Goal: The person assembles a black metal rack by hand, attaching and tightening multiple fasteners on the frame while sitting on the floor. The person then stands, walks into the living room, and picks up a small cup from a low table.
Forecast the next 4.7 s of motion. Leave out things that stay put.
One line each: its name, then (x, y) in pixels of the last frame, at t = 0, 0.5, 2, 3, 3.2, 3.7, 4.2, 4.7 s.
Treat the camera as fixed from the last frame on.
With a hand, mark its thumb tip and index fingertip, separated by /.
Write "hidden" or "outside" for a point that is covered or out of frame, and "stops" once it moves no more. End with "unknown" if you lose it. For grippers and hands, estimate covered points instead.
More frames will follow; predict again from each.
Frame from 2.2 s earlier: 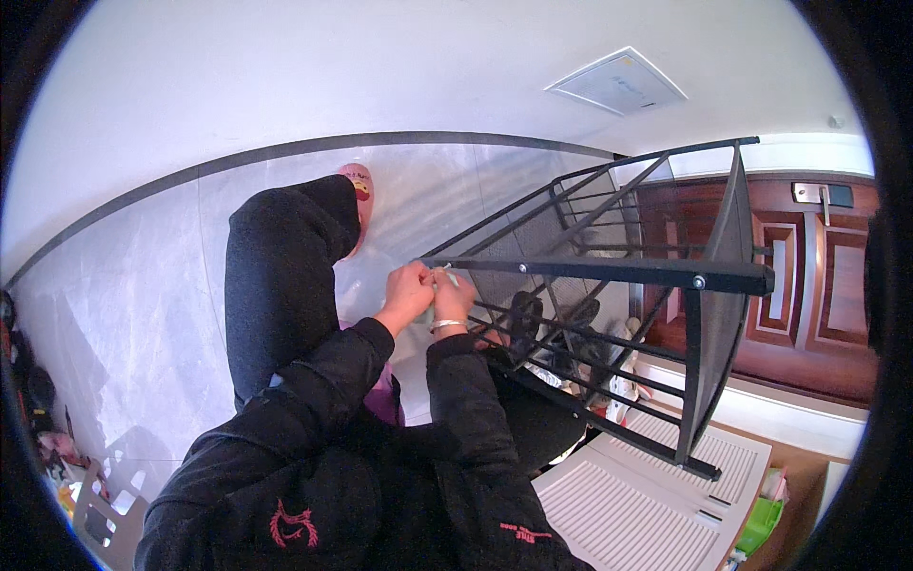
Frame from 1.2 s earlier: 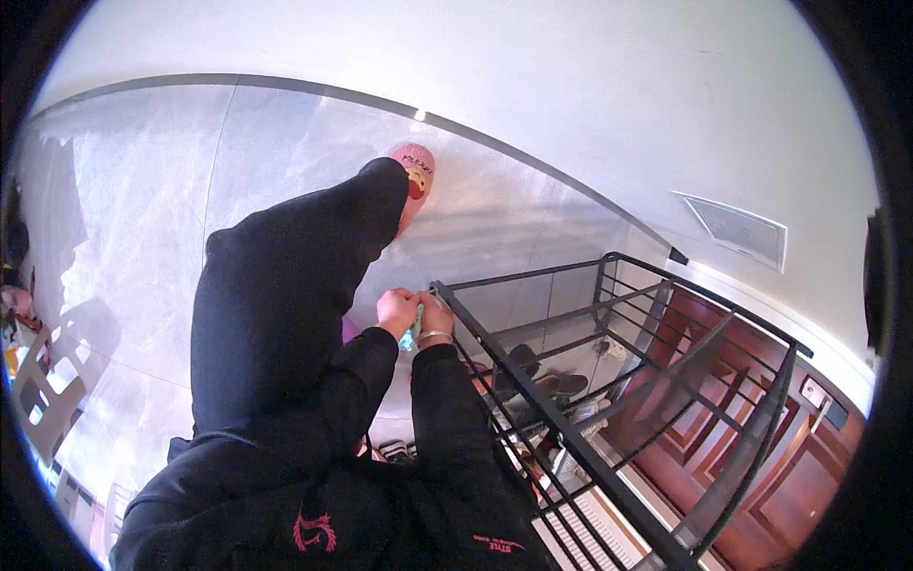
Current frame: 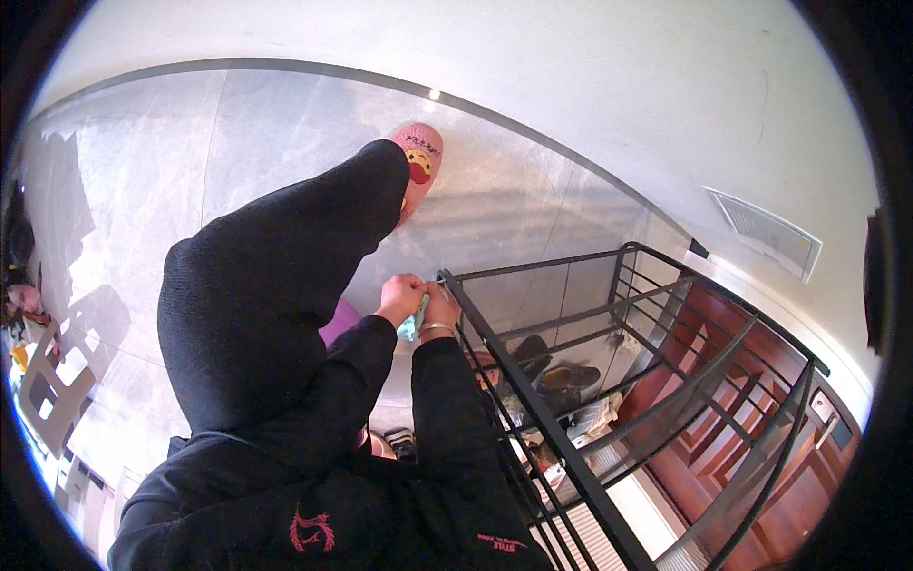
black metal rack: (623, 393) (623, 393) (623, 393) (635, 395) (622, 396) (646, 482) outside outside
light green cloth: (412, 321) (415, 326) (416, 323) hidden hidden (425, 442) (424, 429) (425, 440)
left hand: (427, 285)/(419, 289) (425, 290)/(420, 290) (428, 290)/(427, 285) (483, 355)/(506, 332) (479, 349)/(495, 329) (532, 365)/(562, 329) (447, 424)/(470, 400) (478, 417)/(482, 414)
right hand: (429, 279)/(426, 281) (425, 284)/(432, 290) (431, 279)/(432, 275) (400, 262)/(404, 262) (392, 283)/(396, 282) (452, 432)/(452, 423) (467, 416)/(463, 401) (468, 430)/(471, 417)

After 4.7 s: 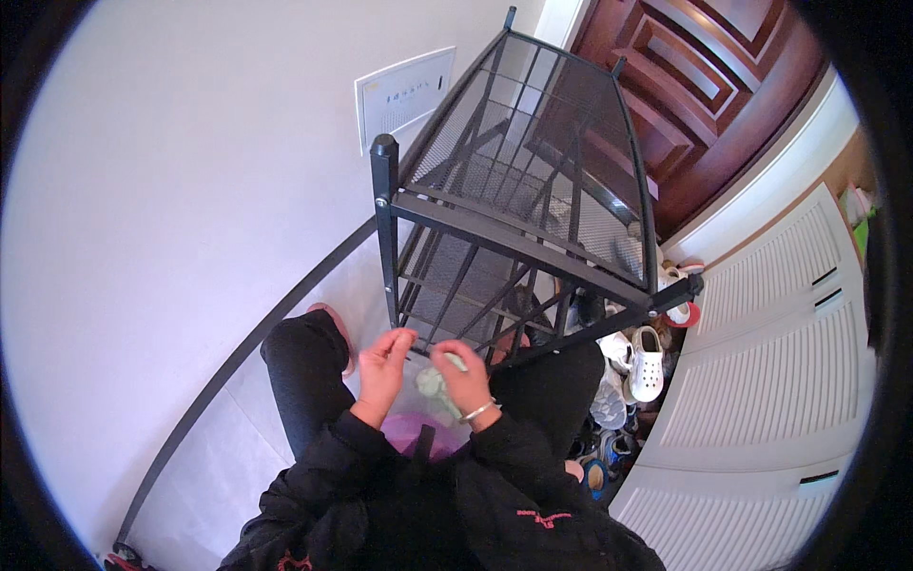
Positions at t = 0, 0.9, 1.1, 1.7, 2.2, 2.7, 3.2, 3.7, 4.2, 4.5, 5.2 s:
black metal rack: (514, 214) (514, 214) (514, 214) (518, 191) (497, 194) (470, 203) (506, 193) (484, 207) (449, 207) (425, 220) (432, 218)
light green cloth: (435, 388) (431, 278) (453, 319) (491, 379) (464, 382) (505, 345) (560, 292) (489, 309) (436, 392) hidden hidden
small silver hex key: (405, 334) (414, 311) (417, 303) hidden hidden hidden hidden hidden hidden hidden hidden
left hand: (406, 336)/(415, 335) (412, 289)/(425, 293) (427, 295)/(428, 295) (593, 249)/(596, 244) (536, 307)/(538, 314) (464, 425)/(462, 429) (435, 400)/(434, 399) (429, 363)/(427, 363) (426, 377)/(440, 358) (429, 454)/(456, 451) (398, 387)/(416, 380)
right hand: (434, 353)/(436, 349) (418, 297)/(427, 281) (455, 342)/(453, 328) (525, 355)/(502, 352) (483, 358)/(469, 356) (487, 339)/(476, 338) (598, 257)/(579, 248) (502, 277)/(499, 275) (427, 354)/(431, 348) (407, 370)/(413, 362) (391, 370)/(396, 363)

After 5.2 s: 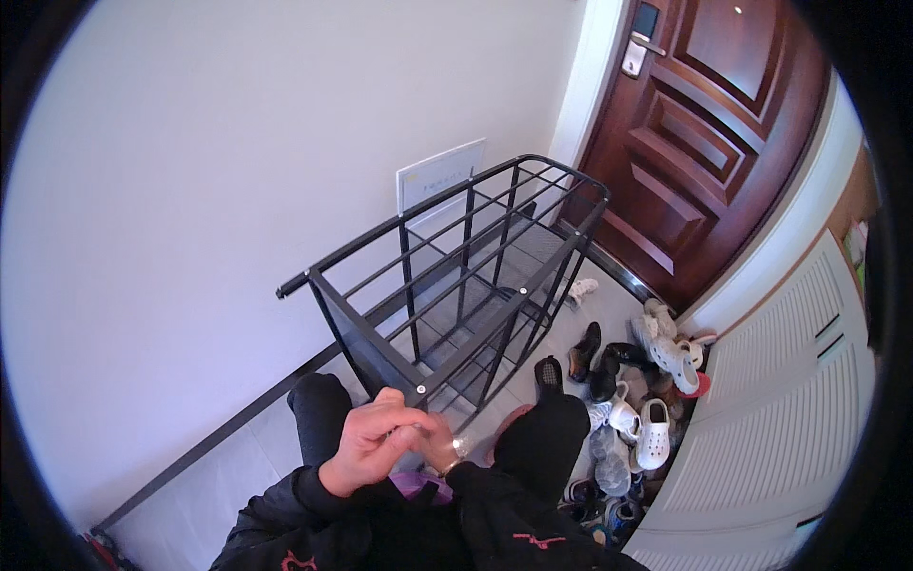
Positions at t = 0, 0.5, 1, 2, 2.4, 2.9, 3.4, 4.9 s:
light green cloth: hidden hidden (453, 435) (457, 415) (448, 415) (444, 417) (442, 417) (464, 411)
small silver hex key: hidden hidden (372, 395) (397, 414) hidden hidden hidden (382, 401)
left hand: (416, 427)/(431, 424) (385, 434)/(400, 432) (366, 400)/(371, 386) (387, 416)/(388, 408) (401, 421)/(405, 408) (384, 417)/(380, 411) (398, 414)/(380, 408) (394, 404)/(385, 413)
right hand: (409, 428)/(415, 422) (389, 429)/(396, 420) (433, 427)/(434, 420) (416, 416)/(412, 406) (405, 420)/(405, 411) (401, 420)/(405, 410) (397, 419)/(402, 412) (395, 412)/(405, 417)

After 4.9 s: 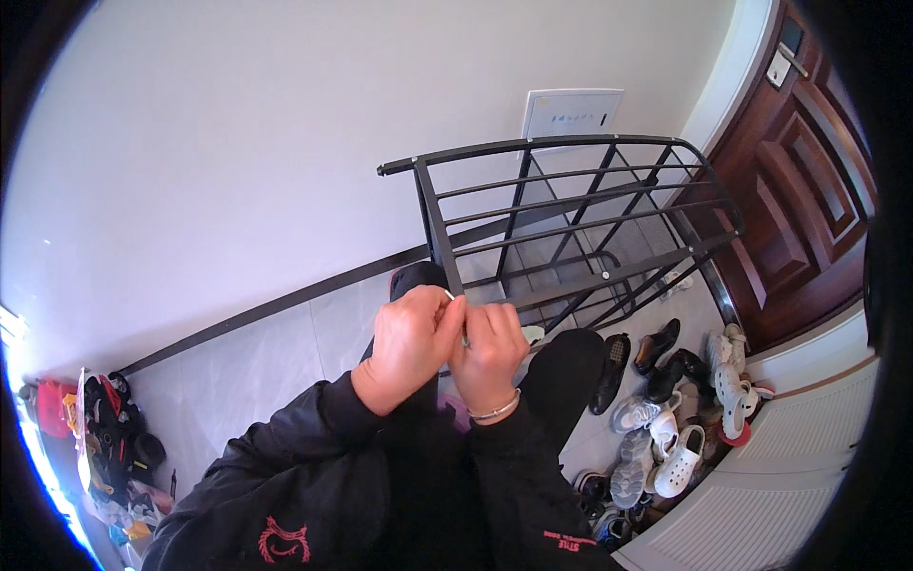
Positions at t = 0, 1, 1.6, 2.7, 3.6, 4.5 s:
light green cloth: (528, 337) (517, 230) (491, 233) (478, 228) (577, 317) (615, 295)
small silver hex key: (449, 295) hidden hidden hidden (596, 246) (608, 262)
left hand: (460, 302)/(448, 310) (463, 335)/(453, 331) (457, 341)/(457, 334) (456, 354)/(452, 345) (590, 263)/(591, 260) (595, 277)/(600, 269)
right hand: (458, 312)/(466, 321) (481, 321)/(456, 305) (484, 332)/(464, 320) (470, 327)/(448, 320) (597, 295)/(606, 291) (622, 274)/(626, 257)

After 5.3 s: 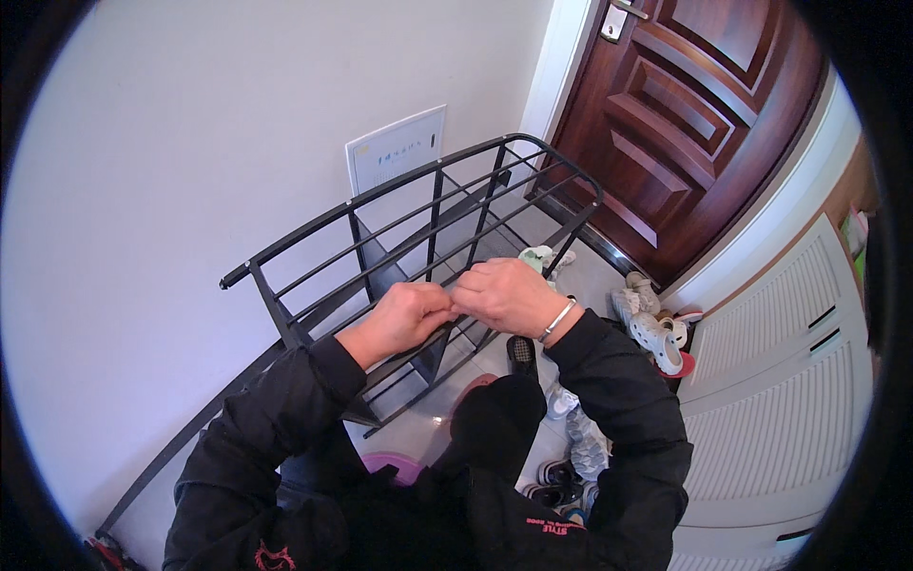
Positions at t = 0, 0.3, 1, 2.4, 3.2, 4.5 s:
light green cloth: (534, 261) (534, 258) (537, 278) (372, 206) stops
left hand: (451, 318)/(447, 312) (453, 316)/(447, 314) (458, 319)/(450, 312) (355, 198)/(354, 194) stops
right hand: (462, 311)/(471, 302) (464, 309)/(472, 299) (462, 314)/(477, 306) (357, 188)/(366, 189) stops

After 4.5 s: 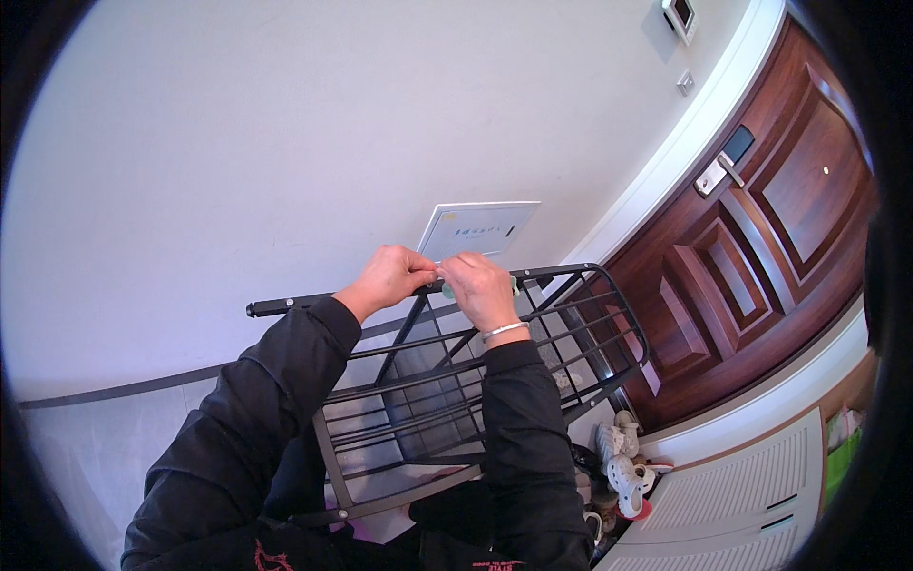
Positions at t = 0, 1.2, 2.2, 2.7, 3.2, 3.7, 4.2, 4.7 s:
light green cloth: (451, 291) (446, 292) (449, 295) (451, 294) (448, 293) (447, 295) (520, 295) (522, 287)
left hand: (431, 277)/(431, 272) (431, 277)/(431, 272) (434, 275)/(437, 270) (435, 277)/(438, 271) (431, 276)/(433, 272) (429, 277)/(434, 271) (430, 278)/(435, 273) (425, 299)/(421, 292)

